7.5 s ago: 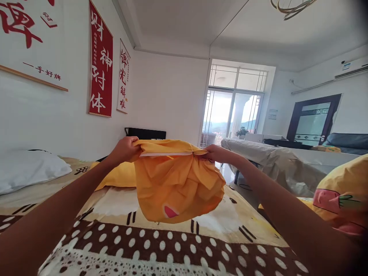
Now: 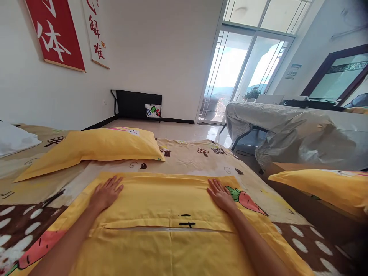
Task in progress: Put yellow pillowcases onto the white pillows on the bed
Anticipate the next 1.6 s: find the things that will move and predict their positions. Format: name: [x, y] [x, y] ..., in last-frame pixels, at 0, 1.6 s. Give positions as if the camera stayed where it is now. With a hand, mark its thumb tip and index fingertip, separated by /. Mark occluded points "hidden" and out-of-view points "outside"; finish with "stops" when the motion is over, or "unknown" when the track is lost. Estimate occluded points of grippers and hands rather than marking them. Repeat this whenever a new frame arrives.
left hand: [120, 187]/[121, 178] outside/[115, 251]
right hand: [209, 189]/[209, 180] [213, 268]/[199, 247]

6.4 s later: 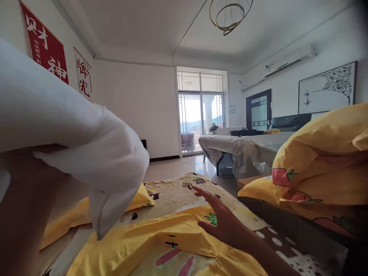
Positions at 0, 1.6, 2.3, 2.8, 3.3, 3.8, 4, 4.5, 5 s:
yellow pillowcase with carrot print: [170, 245] [170, 245] [170, 245] [170, 245] [170, 245] [155, 270] [157, 274] outside outside
white pillow: hidden [198, 218] [198, 211] [190, 203] [193, 207] [188, 187] [186, 173] [204, 228] [210, 230]
right hand: [199, 217]/[197, 188] outside/[133, 233] [142, 243]/[133, 233] [164, 201]/[159, 198] [162, 232]/[158, 203] [182, 168]/[185, 172] [183, 155]/[199, 159] [169, 205]/[167, 206] [149, 247]/[151, 248]

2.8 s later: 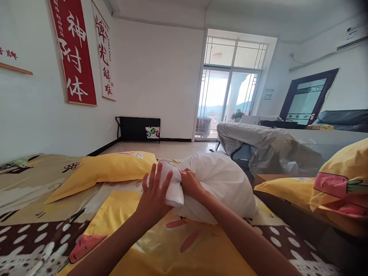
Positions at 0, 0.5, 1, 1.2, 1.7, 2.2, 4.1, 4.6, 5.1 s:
yellow pillowcase with carrot print: [170, 245] [170, 245] [168, 234] [169, 236] [152, 244] [123, 234] [123, 233] [138, 265] [140, 269]
white pillow: [210, 188] [210, 191] [212, 172] [225, 157] [223, 214] [224, 215] [216, 221] [222, 221] [228, 221]
left hand: [176, 199]/[170, 170] [167, 183]/[167, 188] [178, 271]/[181, 243] outside/[192, 266] [152, 227]/[157, 217] [148, 207]/[148, 209] outside [145, 232]/[136, 237] [140, 257]/[134, 253]
right hand: [180, 180]/[175, 176] [175, 205]/[174, 180] [206, 151]/[209, 156] [219, 136]/[236, 144] [185, 184]/[183, 184] [162, 213]/[164, 215] [173, 261]/[158, 243] unknown

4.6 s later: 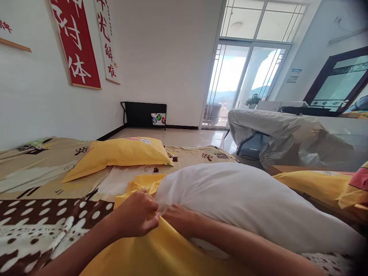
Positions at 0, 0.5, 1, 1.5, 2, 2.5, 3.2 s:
yellow pillowcase with carrot print: [152, 247] [155, 250] [154, 224] [171, 246] [164, 239] [174, 214] [146, 217]
white pillow: [240, 212] [250, 214] [249, 213] [244, 208] [248, 213] stops
left hand: [158, 216]/[149, 222] [154, 239]/[148, 236] [178, 255]/[173, 256] [172, 218]/[183, 213] [133, 214]/[137, 220] [137, 168]/[133, 170] [102, 185]/[105, 187]

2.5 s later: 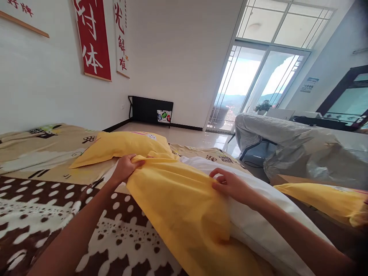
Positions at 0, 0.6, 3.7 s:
yellow pillowcase with carrot print: [181, 211] [151, 210] [162, 206]
left hand: [147, 162]/[142, 164] [111, 175]/[113, 177] [144, 174]/[149, 175]
right hand: [211, 187]/[210, 183] [133, 192]/[130, 181] [143, 177]/[150, 183]

